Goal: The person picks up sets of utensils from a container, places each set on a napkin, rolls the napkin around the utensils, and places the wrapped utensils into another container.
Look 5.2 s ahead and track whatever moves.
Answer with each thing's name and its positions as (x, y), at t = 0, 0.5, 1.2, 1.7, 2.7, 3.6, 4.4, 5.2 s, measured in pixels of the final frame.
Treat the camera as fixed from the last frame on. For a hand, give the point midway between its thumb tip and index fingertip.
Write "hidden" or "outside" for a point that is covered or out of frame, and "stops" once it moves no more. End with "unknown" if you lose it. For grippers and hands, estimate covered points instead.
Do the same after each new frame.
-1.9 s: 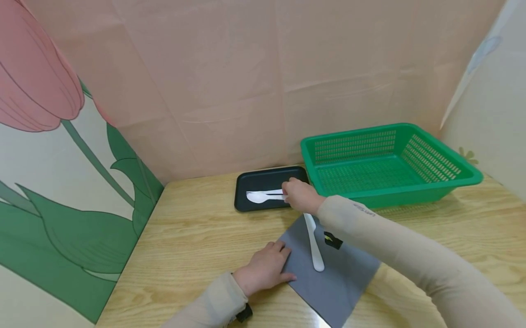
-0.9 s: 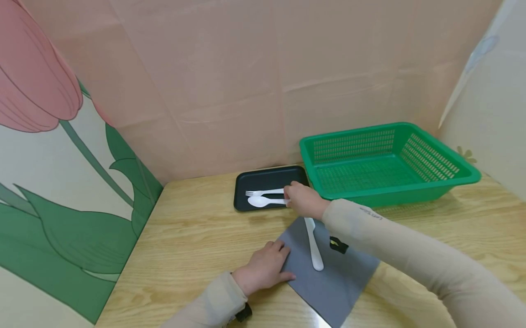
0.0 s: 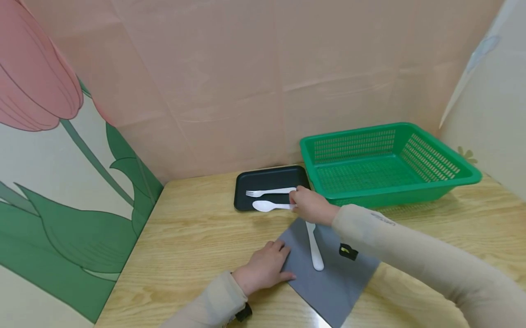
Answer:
white plastic spoon: (278, 206) (283, 210) (292, 216) (299, 219) (309, 224) (320, 231) (321, 236) (321, 236)
right hand: (303, 209) (307, 214) (317, 220) (322, 223) (332, 233) (334, 241) (332, 247) (331, 248)

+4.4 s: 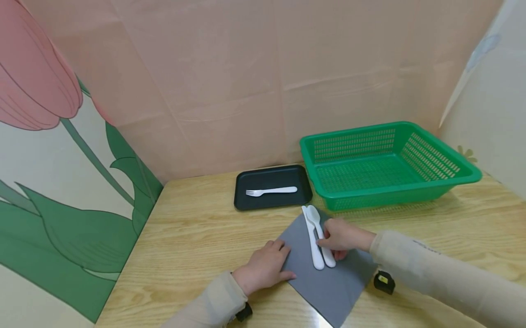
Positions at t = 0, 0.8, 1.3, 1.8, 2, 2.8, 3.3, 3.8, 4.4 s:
right hand: (332, 246) (331, 247) (331, 247) (332, 248) (332, 248) (332, 245) (327, 238) (318, 232) (303, 221)

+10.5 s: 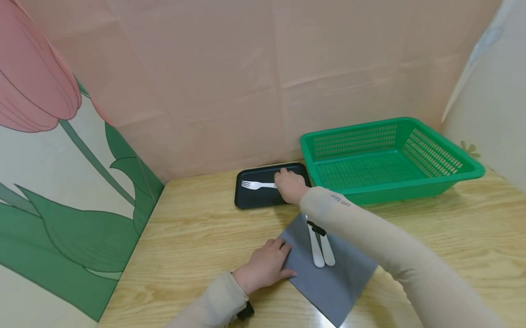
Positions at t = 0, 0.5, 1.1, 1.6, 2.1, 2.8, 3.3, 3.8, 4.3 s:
white plastic fork: (270, 185) (271, 186) (271, 192) (274, 196) (278, 199) (285, 202) (293, 206) (300, 209) (313, 214)
right hand: (290, 185) (293, 188) (294, 193) (298, 199) (305, 203) (313, 208) (319, 213) (326, 218) (337, 225)

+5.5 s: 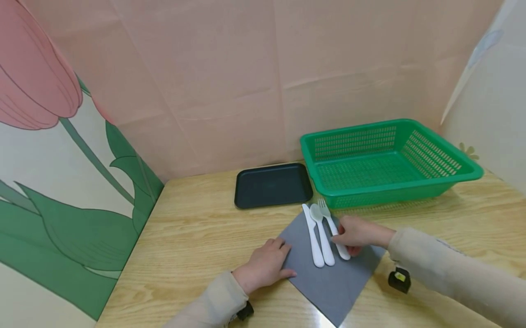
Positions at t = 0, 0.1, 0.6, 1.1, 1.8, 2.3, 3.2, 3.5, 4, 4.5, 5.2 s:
left hand: (302, 260) (302, 260) (302, 260) (303, 260) (302, 260) (302, 260) (303, 260) (304, 261) (307, 258) (313, 275) (309, 276)
right hand: (346, 243) (346, 243) (343, 242) (340, 240) (342, 241) (340, 238) (340, 240) (338, 239) (342, 239) (357, 264) (366, 277)

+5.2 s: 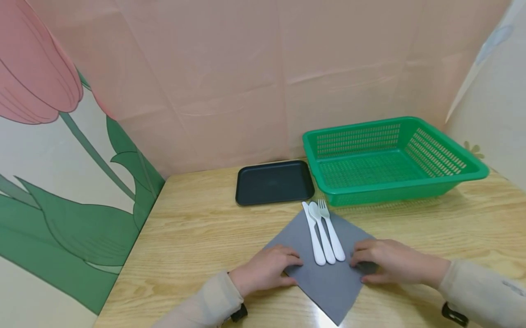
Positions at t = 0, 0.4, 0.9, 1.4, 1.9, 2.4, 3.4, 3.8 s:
gray napkin: (328, 266) (327, 266) (327, 268) (327, 268) (327, 265) (325, 252) (324, 241) (323, 240)
left hand: (310, 274) (310, 275) (312, 274) (305, 264) (305, 259) (302, 260) (298, 253) (299, 252)
right hand: (367, 276) (363, 272) (365, 269) (367, 270) (368, 265) (368, 258) (369, 251) (367, 249)

